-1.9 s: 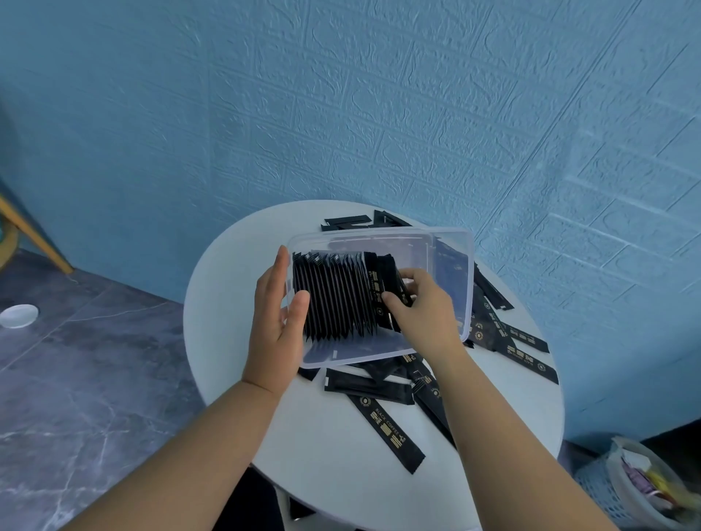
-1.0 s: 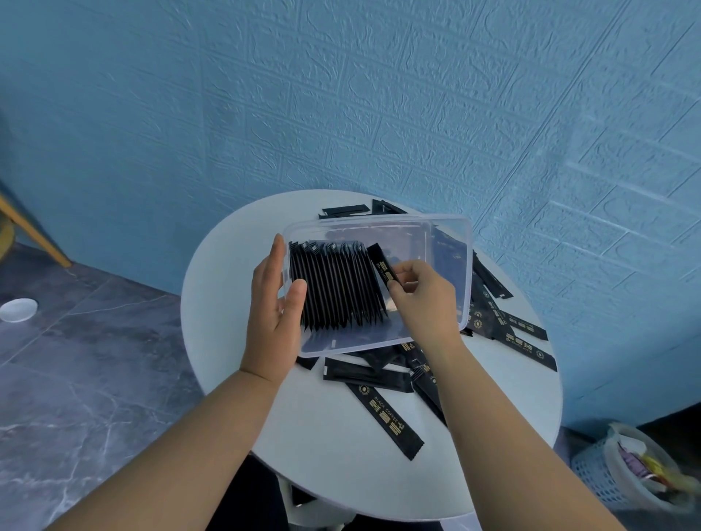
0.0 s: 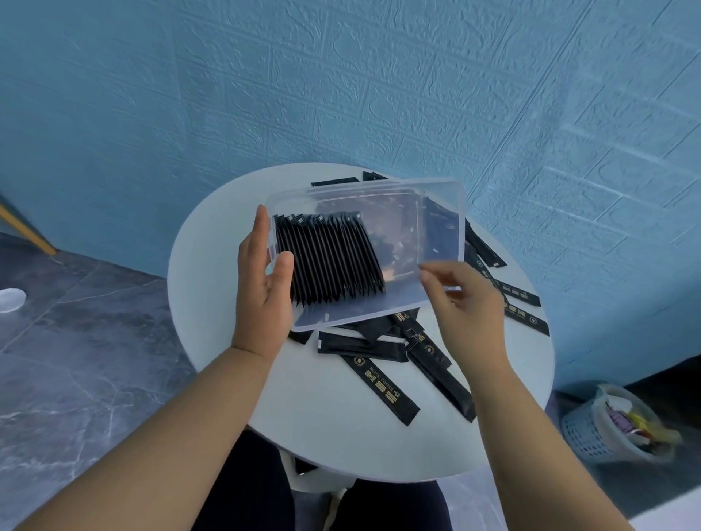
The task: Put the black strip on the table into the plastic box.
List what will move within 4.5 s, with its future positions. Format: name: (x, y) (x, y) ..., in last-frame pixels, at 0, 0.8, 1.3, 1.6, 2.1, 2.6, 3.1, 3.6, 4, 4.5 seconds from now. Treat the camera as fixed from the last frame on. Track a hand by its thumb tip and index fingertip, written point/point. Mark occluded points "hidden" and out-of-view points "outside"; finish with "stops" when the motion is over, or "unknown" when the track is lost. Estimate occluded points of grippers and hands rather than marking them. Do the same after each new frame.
clear plastic box: (365, 253) (358, 249) (349, 244) (364, 254) (382, 251) (374, 246) (374, 245) (376, 249) stops
bunch of black sachets: (442, 381) (452, 363) (449, 370) (472, 380) (492, 352) (467, 360) (472, 351) (504, 274) (429, 228) (405, 235)
left hand: (284, 252)/(260, 210) (277, 249)/(247, 211) (270, 249)/(237, 210) (284, 254)/(256, 214) (306, 252)/(278, 215) (298, 250)/(268, 211) (299, 249)/(269, 210) (302, 249)/(276, 209) stops
right hand: (423, 274)/(418, 266) (434, 365)/(441, 347) (416, 381)/(407, 335) (442, 377)/(462, 341) (457, 348)/(458, 350) (437, 368)/(439, 358) (443, 353)/(457, 364) (457, 274)/(446, 270) (409, 228)/(413, 226) (386, 241)/(399, 254)

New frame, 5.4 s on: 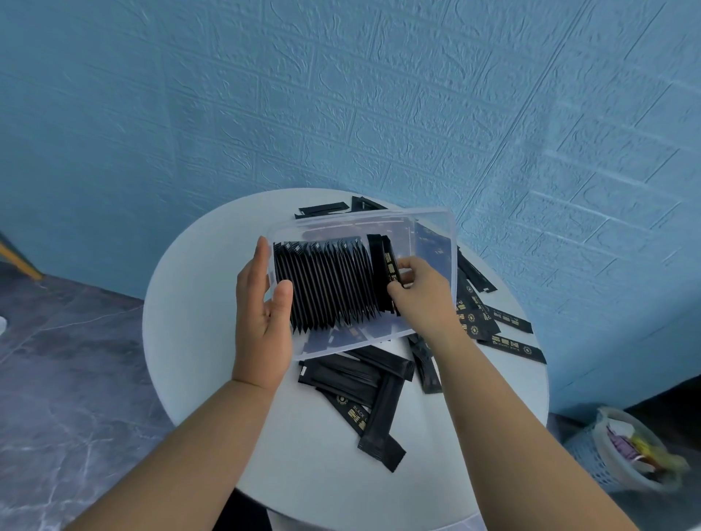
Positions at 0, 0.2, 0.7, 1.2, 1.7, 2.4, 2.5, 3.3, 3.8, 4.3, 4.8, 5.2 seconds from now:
clear plastic box: (363, 282) (363, 283) (362, 283) (358, 279) (341, 267) (342, 269) (343, 270) (346, 275) stops
bunch of black sachets: (343, 377) (343, 377) (343, 377) (343, 377) (348, 384) (352, 373) (354, 373) (450, 240) (386, 257) (392, 255) (389, 258) (405, 258)
left hand: (283, 282)/(257, 242) (283, 281)/(259, 240) (283, 281)/(260, 242) (279, 281)/(253, 242) (262, 275)/(228, 241) (268, 275)/(234, 239) (267, 275)/(234, 239) (270, 278)/(242, 242) (272, 279)/(240, 241) (273, 279)/(241, 239) stops
right hand: (394, 279)/(389, 265) (393, 275)/(388, 263) (385, 264)/(385, 267) (397, 310)/(393, 306) (349, 429)/(359, 366) (328, 394)/(347, 365) (330, 393)/(348, 372) (421, 231)/(431, 220) (386, 264)/(389, 244) (380, 266)/(384, 265) (384, 261)/(385, 248) (393, 255)/(381, 254)

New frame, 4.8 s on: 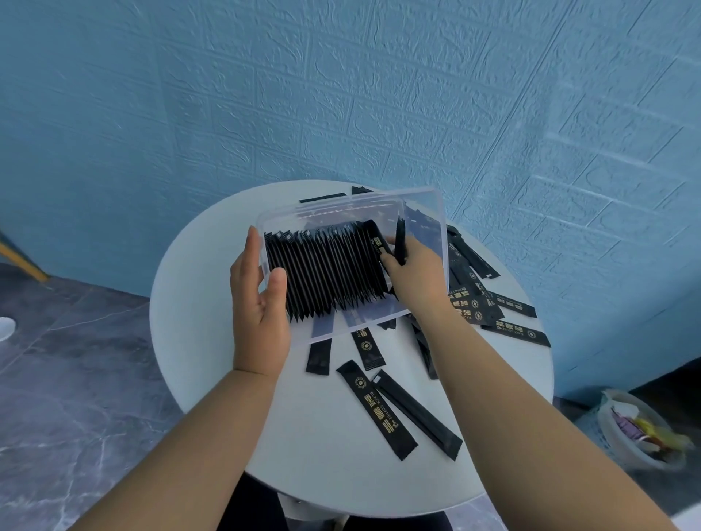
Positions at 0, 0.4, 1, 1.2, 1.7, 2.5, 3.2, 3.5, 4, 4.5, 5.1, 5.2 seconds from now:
clear plastic box: (353, 265) (353, 265) (352, 266) (353, 265) (351, 261) (349, 262) (351, 266) (351, 265) (351, 268) (347, 261) (345, 258) (342, 254)
bunch of black sachets: (391, 246) (407, 246) (385, 257) hidden hidden hidden hidden hidden hidden hidden hidden hidden
black sachet with gold print: (377, 409) (377, 409) (377, 409) (377, 409) (377, 409) (377, 420) (447, 254) (403, 236) (387, 257) hidden hidden hidden
plain black sachet: (417, 415) (417, 415) (417, 415) (417, 415) (411, 409) (366, 398) (442, 246) (400, 234) (384, 257) hidden hidden hidden
bunch of black sachets: hidden hidden hidden hidden hidden hidden hidden hidden hidden hidden (439, 316) (433, 329)
left hand: (277, 269)/(249, 230) (277, 268)/(249, 231) (278, 270)/(247, 231) (277, 270)/(246, 234) (274, 266)/(242, 233) (272, 269)/(239, 233) (275, 270)/(242, 233) (276, 269)/(246, 232) (275, 270)/(247, 231) (270, 269)/(239, 233) stops
right hand: (387, 250)/(387, 237) (396, 243)/(384, 243) (391, 253)/(388, 243) (385, 259)/(383, 249) (414, 406)/(419, 386) (354, 405)/(366, 375) (433, 262)/(428, 256) (399, 244)/(403, 229) (395, 255)/(391, 246) (450, 293)/(441, 277) (434, 309)/(440, 284) (430, 325)/(436, 295)

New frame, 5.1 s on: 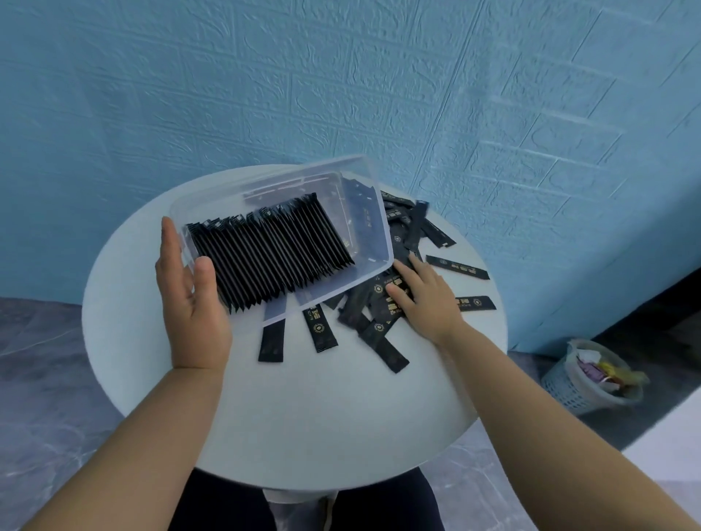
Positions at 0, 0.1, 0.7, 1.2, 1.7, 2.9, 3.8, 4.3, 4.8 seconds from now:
bunch of black sachets: (396, 289) (390, 303) (400, 325) (384, 333) (386, 353) (355, 183) (350, 210) (363, 196) (346, 218)
right hand: (390, 283)/(396, 257) (386, 299)/(391, 269) (419, 335)/(427, 297) (406, 374)/(411, 325) (378, 379)/(379, 327) (346, 200)/(346, 184) (342, 220)/(349, 213) (353, 206)/(363, 192) (350, 226)/(350, 204)

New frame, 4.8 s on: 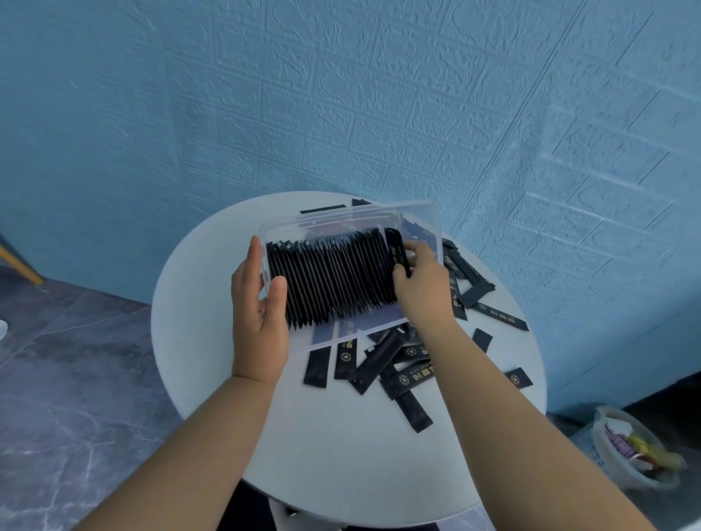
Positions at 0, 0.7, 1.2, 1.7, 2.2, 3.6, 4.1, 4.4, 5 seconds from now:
bunch of black sachets: hidden hidden (474, 384) (457, 409) (462, 419) (458, 376) (426, 358) (446, 358) (442, 225)
right hand: (402, 262)/(403, 241) (415, 266)/(403, 242) (476, 353)/(484, 334) (467, 388)/(488, 351) (480, 395)/(466, 365) (451, 392)/(454, 382) (425, 373)/(416, 342) (442, 371)/(450, 367) (429, 236)/(431, 217)

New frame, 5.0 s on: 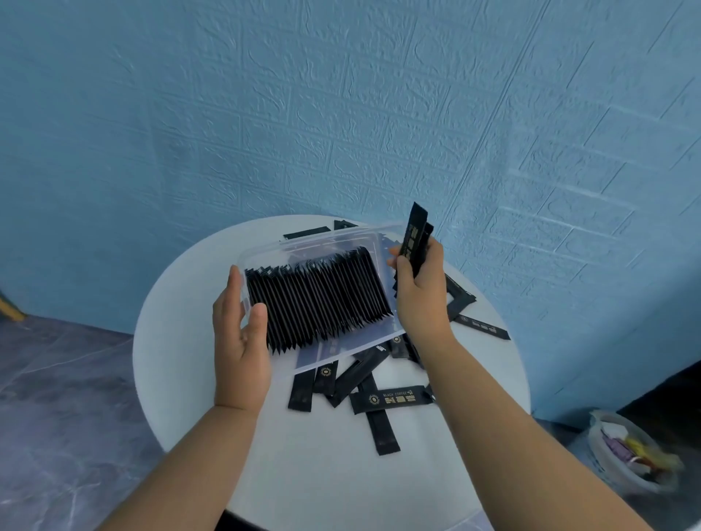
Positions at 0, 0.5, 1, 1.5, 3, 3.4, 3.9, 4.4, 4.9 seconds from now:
bunch of black sachets: (414, 243) (389, 267) (386, 271) (410, 266) (404, 277) (412, 277) (421, 266) (395, 278) (391, 275)
right hand: (402, 254)/(403, 236) (384, 271)/(394, 259) (383, 273)/(386, 288) (399, 266)/(399, 263) (397, 274)/(398, 262) (398, 277)/(398, 267) (418, 265)/(420, 274) (406, 281)/(402, 280) (382, 299)/(391, 276)

